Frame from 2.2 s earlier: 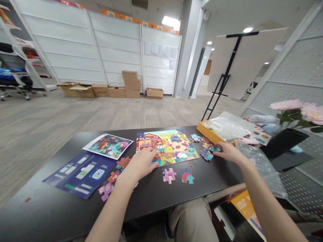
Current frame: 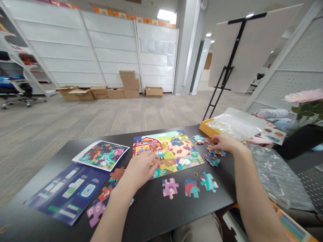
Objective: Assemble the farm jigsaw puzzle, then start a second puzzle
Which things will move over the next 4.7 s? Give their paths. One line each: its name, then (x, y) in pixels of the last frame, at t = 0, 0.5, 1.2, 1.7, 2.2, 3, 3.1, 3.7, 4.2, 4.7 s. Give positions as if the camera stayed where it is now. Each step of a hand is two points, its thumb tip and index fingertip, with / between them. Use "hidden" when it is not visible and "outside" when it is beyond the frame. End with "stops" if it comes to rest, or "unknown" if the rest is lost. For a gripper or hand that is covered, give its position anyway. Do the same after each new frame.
light purple puzzle piece: (170, 188) (170, 188) (170, 188) (170, 188) (170, 188) (172, 190) (172, 190) (170, 167) stops
left hand: (158, 161)/(158, 161) (155, 164)/(155, 164) (150, 165)/(151, 164) (138, 159)/(139, 158) (169, 200)/(165, 187) (167, 199)/(165, 188) (165, 197)/(166, 187) (162, 172)/(165, 161) (165, 170)/(166, 163) (165, 170)/(166, 161)
right hand: (210, 147)/(212, 144) (208, 142)/(211, 142) (202, 138)/(204, 134) (198, 149)/(196, 146) (206, 154)/(200, 149) (201, 154)/(201, 149) (200, 149)/(201, 146) (182, 167)/(178, 163) (177, 170)/(180, 174) (176, 167)/(182, 170)

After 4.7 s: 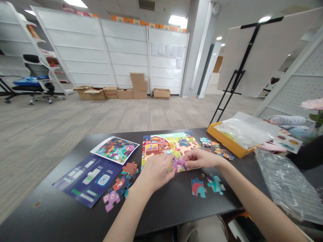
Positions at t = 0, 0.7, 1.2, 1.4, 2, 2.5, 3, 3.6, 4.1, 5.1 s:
light purple puzzle piece: (179, 163) (179, 169) (180, 171) (183, 190) (180, 201) stops
pale aqua puzzle piece: (205, 141) (205, 141) (207, 140) (207, 139) (196, 138) (172, 151) (176, 151) (190, 151) (189, 151) (179, 152)
left hand: (173, 168)/(174, 160) (175, 172)/(176, 164) (174, 175)/(177, 166) (178, 196)/(178, 187) (167, 165)/(167, 167) (173, 153)/(173, 151) (173, 152)/(175, 145) (183, 169)/(183, 168) (185, 171)/(184, 169) (174, 154)/(176, 149)
right hand: (185, 166)/(189, 169) (206, 142)/(208, 140) (207, 144)/(207, 136) (207, 144)/(206, 137) (196, 146)/(192, 135) (174, 161)/(167, 147) (178, 153)/(175, 148) (189, 152)/(189, 149) (188, 152)/(189, 148) (180, 151)/(177, 148)

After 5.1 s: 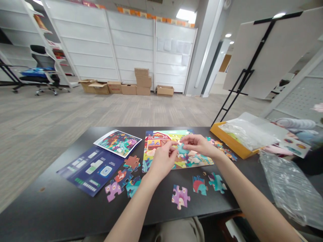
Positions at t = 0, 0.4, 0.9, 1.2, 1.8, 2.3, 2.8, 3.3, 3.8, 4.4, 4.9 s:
pale aqua puzzle piece: (182, 149) (189, 144) (189, 148) (189, 148) (187, 150) (186, 150) hidden hidden hidden hidden hidden
left hand: (176, 151)/(179, 145) (179, 156)/(181, 151) (182, 163)/(181, 161) (184, 165)/(182, 163) (185, 166)/(184, 164) (185, 166)/(185, 162) (184, 164)/(184, 162) (182, 163)/(181, 161) (178, 163)/(178, 161) (178, 163)/(177, 160) (174, 159)/(172, 158)
right hand: (183, 148)/(180, 144) (187, 143)/(186, 140) (189, 148)/(190, 145) (189, 148)/(190, 145) (186, 151)/(188, 148) (186, 154)/(185, 150) (214, 137)/(213, 137) (210, 144)/(210, 139) (214, 139)/(215, 137) (210, 137)/(213, 139) (210, 145)/(212, 139)

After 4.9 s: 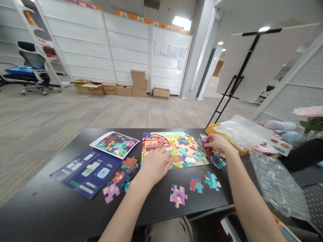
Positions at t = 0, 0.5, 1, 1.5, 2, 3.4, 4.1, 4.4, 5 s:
teal patterned puzzle piece: (132, 189) (132, 189) (132, 189) (132, 189) (132, 189) (136, 186) (124, 172) (120, 170) hidden
left hand: (171, 160)/(170, 159) (167, 158)/(166, 157) (168, 158)/(167, 158) (142, 150)/(143, 152) (119, 175)/(117, 176) (137, 192)/(136, 181) (127, 173)/(127, 167) (122, 173)/(123, 165) (128, 200)/(133, 182)

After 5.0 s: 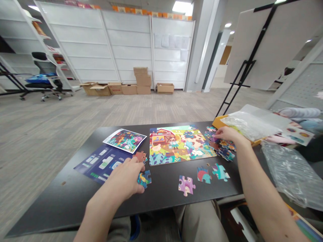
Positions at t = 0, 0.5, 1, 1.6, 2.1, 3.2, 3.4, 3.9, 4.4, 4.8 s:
blue puzzle piece with yellow figure: (144, 179) (148, 182) (148, 181) (161, 159) (176, 151) (172, 147) (172, 146) stops
dark navy puzzle piece: (211, 129) (211, 129) (211, 129) (210, 128) (183, 148) (189, 135) stops
left hand: (140, 189)/(143, 173) (144, 189)/(146, 176) (143, 189)/(143, 177) (165, 162)/(163, 162) (174, 146)/(178, 143) (172, 152)/(174, 142) (172, 152)/(174, 141) (174, 150)/(175, 140) (173, 150)/(172, 141) (172, 150)/(172, 139)
right hand: (215, 137)/(217, 137) (215, 138)/(217, 138) (214, 137)/(217, 137) (209, 123)/(210, 126) (185, 152)/(183, 150) (195, 136)/(191, 135) (195, 137)/(191, 136) (196, 136)/(188, 134) (192, 137)/(191, 135) (195, 138)/(188, 132)

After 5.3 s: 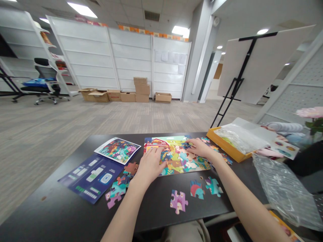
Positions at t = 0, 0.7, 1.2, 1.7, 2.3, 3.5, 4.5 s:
dark navy puzzle piece: (186, 146) (188, 146) (188, 145) (188, 144) (187, 142) (185, 138) (184, 138)
right hand: (188, 149)/(185, 143) (189, 149)/(187, 143) (188, 149)/(186, 143) (189, 148)/(187, 142) (188, 146)/(186, 140) (189, 134)/(187, 135) (186, 137)/(185, 138)

